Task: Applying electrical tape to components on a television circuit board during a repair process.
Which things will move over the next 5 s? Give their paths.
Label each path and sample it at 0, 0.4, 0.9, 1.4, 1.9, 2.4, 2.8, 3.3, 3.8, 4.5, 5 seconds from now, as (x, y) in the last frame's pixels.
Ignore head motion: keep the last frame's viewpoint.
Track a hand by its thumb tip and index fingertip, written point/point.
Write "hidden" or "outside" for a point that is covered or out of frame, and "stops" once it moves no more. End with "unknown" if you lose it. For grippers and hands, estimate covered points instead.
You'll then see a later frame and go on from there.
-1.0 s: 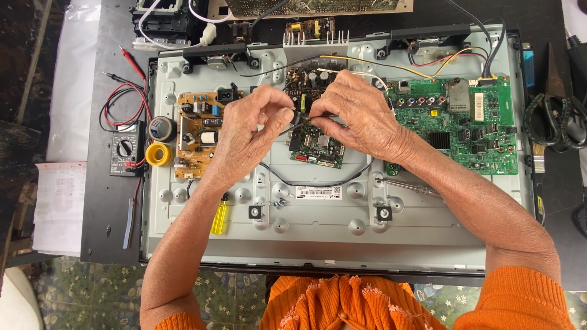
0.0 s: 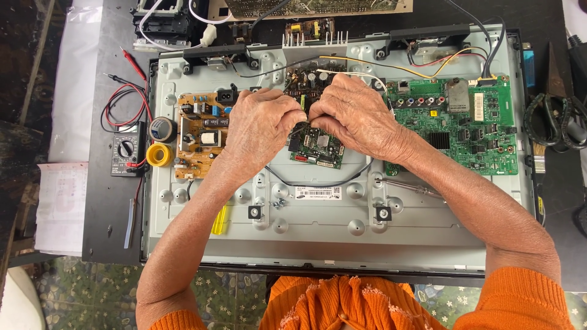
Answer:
left hand: (303, 107)/(299, 116) (305, 112)/(301, 121) (306, 120)/(303, 128) (309, 124)/(306, 132) (310, 123)/(307, 137) (308, 129)/(311, 132) (306, 129)/(309, 129) (307, 130)/(313, 142) (306, 133)/(311, 141) (307, 138)/(307, 146) (308, 137)/(310, 142)
right hand: (309, 120)/(315, 118) (310, 122)/(314, 120) (310, 123)/(315, 121) (310, 126)/(317, 126) (311, 121)/(323, 124) (314, 117)/(320, 121) (311, 118)/(310, 118) (310, 125)/(315, 124) (310, 124)/(314, 127) (307, 126)/(303, 124) (308, 130)/(304, 131)

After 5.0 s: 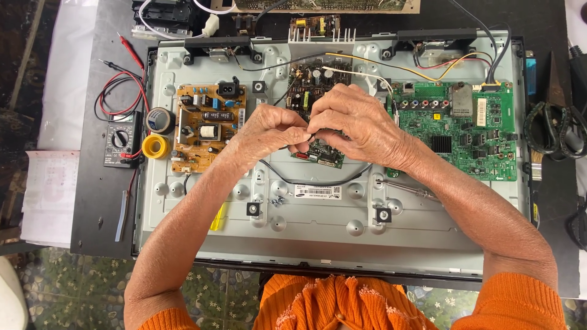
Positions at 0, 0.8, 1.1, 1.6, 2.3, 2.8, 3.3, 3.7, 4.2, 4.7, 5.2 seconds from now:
left hand: (312, 135)/(314, 141) (317, 135)/(314, 142) (318, 138)/(318, 136) (310, 136)/(307, 135) (309, 126)/(307, 133) (315, 127)/(314, 131) (311, 117)/(309, 128) (308, 120)/(305, 121) (305, 118)/(305, 125) (298, 120)/(300, 125) (303, 122)/(299, 127)
right hand: (313, 129)/(309, 129) (313, 128)/(315, 135) (314, 123)/(315, 131) (317, 123)/(319, 126) (324, 129)/(321, 122) (323, 126)/(319, 120) (323, 115)/(322, 111) (325, 114)/(312, 118) (317, 127)/(316, 126) (315, 127)/(320, 126) (322, 138)/(325, 127)

